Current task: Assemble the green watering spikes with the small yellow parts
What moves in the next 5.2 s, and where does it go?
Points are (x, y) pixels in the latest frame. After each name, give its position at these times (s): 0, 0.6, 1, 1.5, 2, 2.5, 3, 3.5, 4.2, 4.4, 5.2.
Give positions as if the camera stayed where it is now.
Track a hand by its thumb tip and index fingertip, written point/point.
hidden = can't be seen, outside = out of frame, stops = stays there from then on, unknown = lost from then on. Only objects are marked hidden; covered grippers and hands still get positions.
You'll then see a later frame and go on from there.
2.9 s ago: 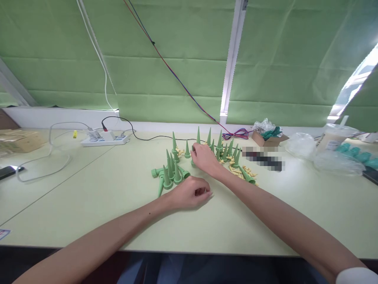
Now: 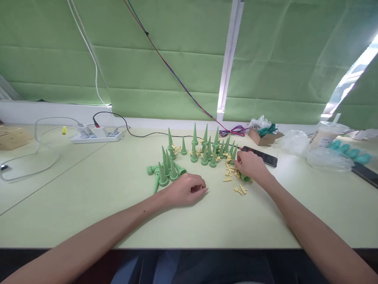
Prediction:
green watering spike: (245, 177) (244, 175) (243, 176) (240, 178) (239, 178) (241, 178) (241, 179) (243, 180) (234, 180) (221, 177) (208, 175)
left hand: (205, 189)/(202, 196) (205, 189)/(202, 195) (206, 190)/(203, 195) (205, 190)/(202, 195) (206, 190)/(203, 195) (205, 190)/(202, 196) (206, 189)/(203, 195) (206, 190)/(202, 196) (206, 188)/(202, 194) (206, 182)/(202, 187) (203, 183)/(196, 187)
right hand: (236, 160)/(239, 162) (237, 162)/(243, 164) (237, 165)/(243, 166) (233, 166)/(242, 167) (234, 166)/(240, 168) (233, 165)/(240, 165) (234, 166)/(240, 168) (237, 168)/(240, 168) (228, 165)/(233, 172) (217, 165)/(221, 172) (207, 175)/(211, 182)

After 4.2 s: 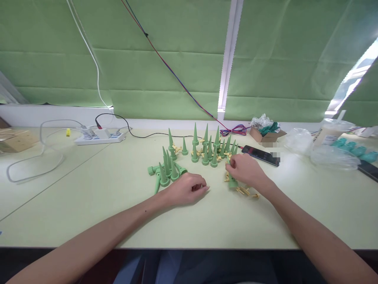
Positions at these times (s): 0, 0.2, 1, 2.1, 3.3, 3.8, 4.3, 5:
green watering spike: (233, 181) (218, 178) (206, 176) (205, 177) (202, 169) stops
left hand: (207, 188)/(203, 194) (206, 182)/(203, 187) (204, 183)/(197, 187) (202, 183)/(197, 186) (204, 176)/(197, 176) (201, 180)/(190, 185) stops
right hand: (229, 165)/(234, 171) (217, 165)/(222, 172) (207, 175)/(211, 182) (207, 174)/(215, 183) (241, 170)/(252, 179) (244, 189)/(255, 193) (231, 179)/(233, 185) (229, 194)/(218, 192)

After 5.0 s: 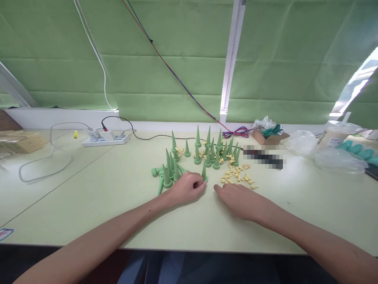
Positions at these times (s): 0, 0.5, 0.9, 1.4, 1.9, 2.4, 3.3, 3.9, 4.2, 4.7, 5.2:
small yellow valve part: hidden hidden hidden hidden hidden (213, 170) (210, 177) (208, 173) (211, 170) (215, 171) (211, 176)
left hand: (205, 183)/(194, 188) (204, 184)/(194, 189) (204, 184)/(194, 188) (203, 187)/(194, 191) (203, 187)/(194, 191) (204, 183)/(193, 189) (204, 176)/(200, 184) (203, 174)/(200, 182) (198, 167)/(198, 172) (206, 176)/(205, 167) (206, 176)/(202, 179)
right hand: (232, 196)/(220, 195) (224, 164)/(226, 165) (225, 173)/(230, 177) (228, 178)/(229, 181) (232, 180)/(225, 181) (217, 174)/(212, 173) (209, 179)/(208, 168) (210, 176)/(209, 179) (213, 172)/(213, 176) (215, 172)/(216, 177) (213, 176)/(214, 181)

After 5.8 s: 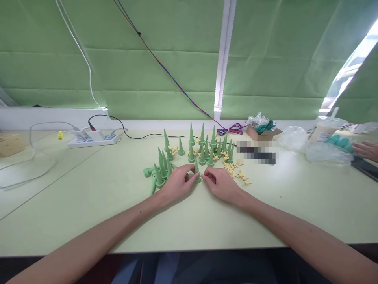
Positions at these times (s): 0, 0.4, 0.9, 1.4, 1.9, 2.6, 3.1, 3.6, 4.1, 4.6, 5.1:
left hand: (198, 174)/(193, 180) (199, 175)/(196, 178) (199, 175)/(196, 178) (199, 175)/(196, 179) (199, 175)/(196, 179) (199, 175)/(196, 178) (199, 176)/(195, 178) (200, 175)/(199, 175) stops

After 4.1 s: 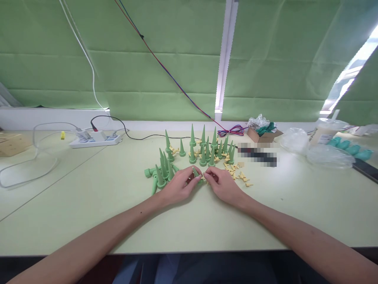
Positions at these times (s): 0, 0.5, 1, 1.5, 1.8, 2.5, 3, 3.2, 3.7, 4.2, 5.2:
left hand: (200, 177)/(202, 178) (200, 177)/(201, 179) (200, 175)/(200, 176) (201, 178)/(202, 180) (202, 180)/(202, 181) (203, 183)/(202, 181) (202, 181)/(204, 180) (202, 182)/(204, 179) (197, 179)/(201, 166) (197, 169)/(191, 181) (200, 173)/(193, 181)
right hand: (206, 174)/(207, 182) (205, 174)/(206, 182) (205, 172)/(208, 181) (206, 173)/(212, 183) (206, 173)/(212, 184) (205, 173)/(213, 186) (205, 174)/(212, 186) (205, 174)/(212, 184) (209, 168)/(215, 179) stops

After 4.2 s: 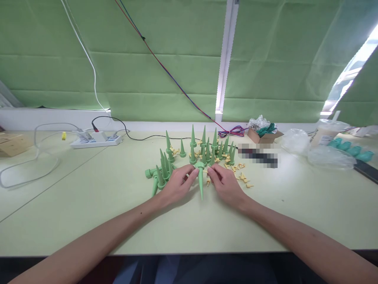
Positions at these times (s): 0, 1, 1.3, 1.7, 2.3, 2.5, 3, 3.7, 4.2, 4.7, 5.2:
left hand: (198, 170)/(192, 182) (201, 173)/(193, 182) (201, 173)/(194, 182) (200, 174)/(194, 182) (202, 181)/(196, 183) (201, 179)/(200, 178) (195, 168)/(192, 184) (201, 178)/(199, 181) (202, 181)/(195, 185) (201, 180)/(202, 181) (200, 176)/(202, 169)
right hand: (209, 168)/(215, 180) (209, 170)/(214, 181) (209, 169)/(215, 181) (209, 169)/(214, 183) (210, 170)/(217, 188) (210, 170)/(215, 188) (210, 168)/(212, 181) (209, 169)/(213, 182) (208, 171)/(217, 182) stops

